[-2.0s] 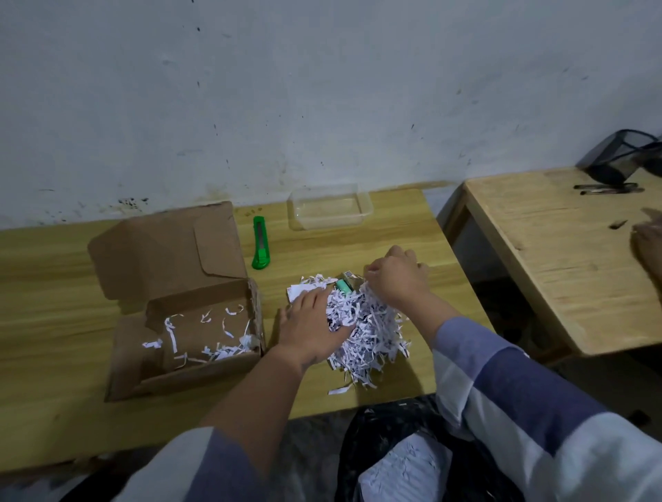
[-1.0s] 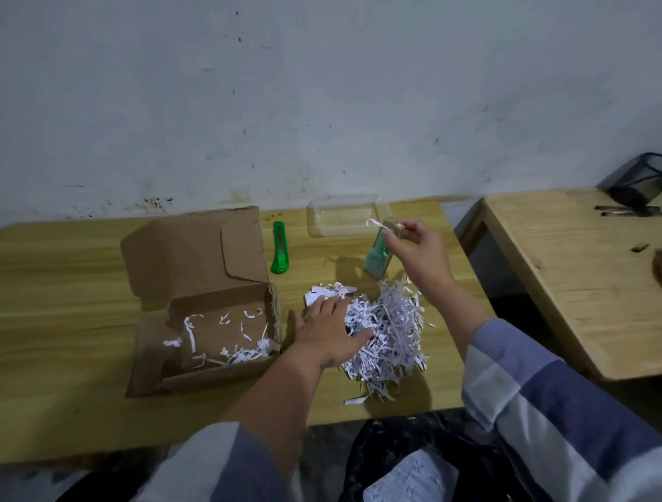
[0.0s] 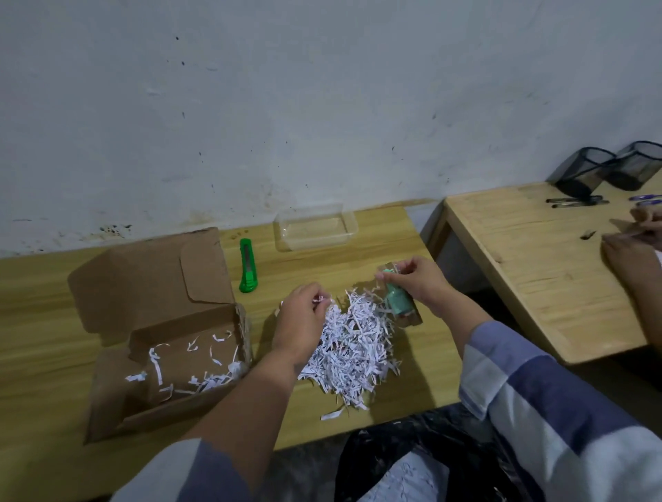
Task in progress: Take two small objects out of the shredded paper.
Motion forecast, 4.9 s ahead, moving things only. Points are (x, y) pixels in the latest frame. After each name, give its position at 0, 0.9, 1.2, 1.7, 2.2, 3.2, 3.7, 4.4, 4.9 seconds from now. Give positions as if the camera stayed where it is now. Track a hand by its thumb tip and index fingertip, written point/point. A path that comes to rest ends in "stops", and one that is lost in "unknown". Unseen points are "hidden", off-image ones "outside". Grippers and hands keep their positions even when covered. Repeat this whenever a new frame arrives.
mint green nail polish bottle: (398, 298) (407, 288) stops
mint green nail polish bottle: hidden hidden hidden (331, 333) (346, 305) (334, 290) (369, 250) (382, 281) (387, 304)
pile of white shredded paper: (350, 345) (350, 345) (350, 345) (350, 345) (350, 345) (350, 345) (350, 345) (321, 323) (320, 339)
left hand: (327, 297)/(332, 300) (325, 321)/(327, 316) (315, 336)/(323, 321) (319, 355)/(309, 316) (314, 337)/(315, 315) (331, 317)/(338, 314) (324, 317)/(334, 301) (368, 322)/(364, 288) (326, 311)/(314, 289)
right hand: (374, 276)/(395, 271) (362, 281)/(358, 278) (345, 329)/(338, 332) (326, 342)/(330, 329) (322, 305)/(352, 297) (320, 283)/(330, 269) (359, 230)/(371, 219) (379, 283)/(391, 279) (328, 320)/(333, 295)

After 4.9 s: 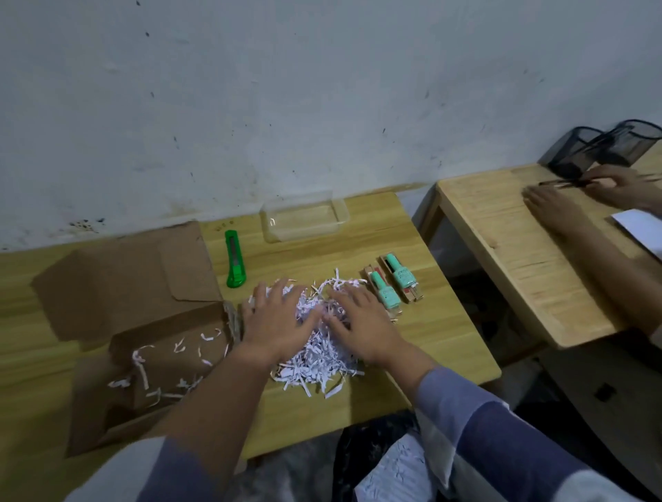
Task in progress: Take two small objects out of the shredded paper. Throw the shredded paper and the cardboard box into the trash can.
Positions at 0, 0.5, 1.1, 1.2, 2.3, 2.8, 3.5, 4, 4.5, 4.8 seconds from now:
pile of white shredded paper: (317, 336) (324, 332) (319, 284) (330, 291) (448, 492) (410, 482) (401, 481) stops
left hand: (321, 305)/(307, 282) (331, 357)/(319, 310) (318, 297)/(315, 260) (329, 300)/(326, 260) outside/(428, 474) (407, 499)/(401, 468) (451, 458)/(447, 434) (339, 358)/(340, 340) (322, 275)/(318, 251) (329, 305)/(323, 282)
right hand: (324, 314)/(327, 287) (329, 344)/(324, 306) (336, 285)/(321, 253) (348, 288)/(331, 256) outside/(450, 483) (417, 491)/(416, 467) (486, 476)/(474, 459) (390, 359)/(380, 339) (365, 321)/(360, 291) (358, 336)/(364, 298)

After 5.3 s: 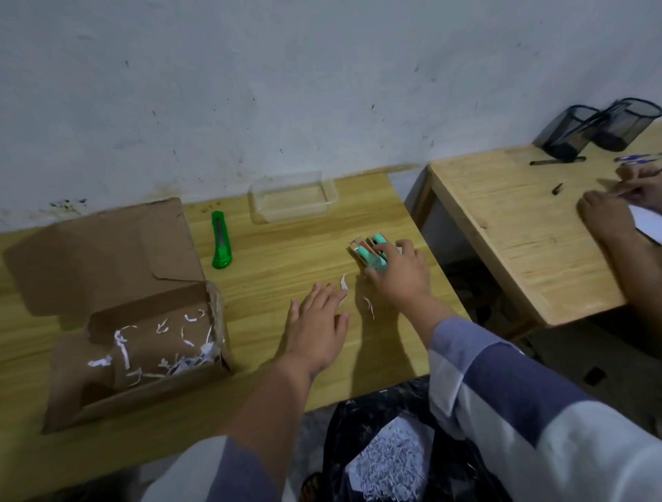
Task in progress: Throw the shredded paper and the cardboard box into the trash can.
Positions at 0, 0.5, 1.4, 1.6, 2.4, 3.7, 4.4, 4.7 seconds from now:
mint green nail polish bottle: (371, 259) (381, 255) (366, 242) (359, 267) stops
open brown cardboard box: (132, 313) (132, 313) (132, 313) (132, 313) (132, 313) (132, 313) (132, 313) (146, 308)
left hand: (345, 307)/(346, 283) (365, 285)/(360, 258) (330, 300)/(332, 276) (305, 310)/(298, 285) (346, 336)/(329, 303) (345, 336)/(328, 304) (237, 392)/(241, 366) (76, 385)/(82, 358)
right hand: (372, 267)/(380, 244) (377, 246)/(387, 238) (353, 260)/(350, 255) (317, 288)/(315, 280) (379, 333)/(373, 303) (480, 450)/(470, 431) (356, 367)/(337, 356) (221, 330)/(215, 317)

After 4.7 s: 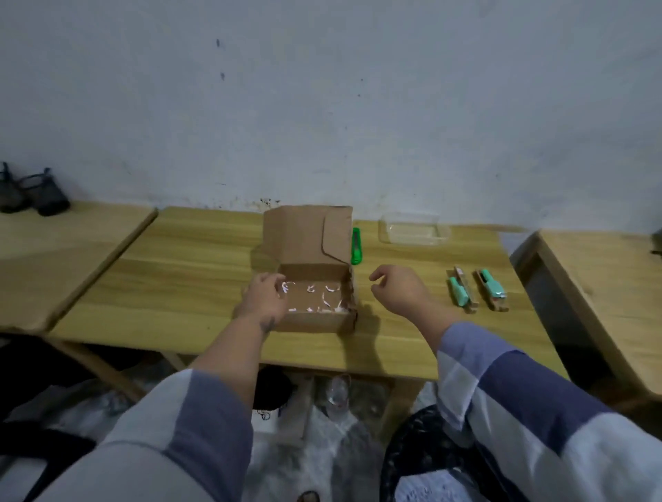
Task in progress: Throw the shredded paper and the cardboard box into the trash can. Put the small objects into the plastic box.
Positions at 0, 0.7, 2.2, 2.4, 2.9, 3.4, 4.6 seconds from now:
mint green nail polish bottle: (492, 289) (492, 289) (492, 289) (492, 289) (492, 289) (492, 289) (434, 215)
mint green nail polish bottle: (460, 291) (460, 291) (460, 291) (460, 291) (460, 291) (460, 291) (433, 221)
open brown cardboard box: (310, 272) (334, 280) outside outside outside outside hidden
left hand: (286, 293)/(286, 282) (290, 282)/(295, 262) outside/(444, 493) outside (497, 459)/(498, 450) (428, 289)/(427, 277) (412, 230)/(387, 216)
right hand: (376, 286)/(369, 280) (366, 281)/(369, 265) outside outside (583, 496)/(572, 482) (502, 316)/(508, 307) (434, 228)/(435, 204)

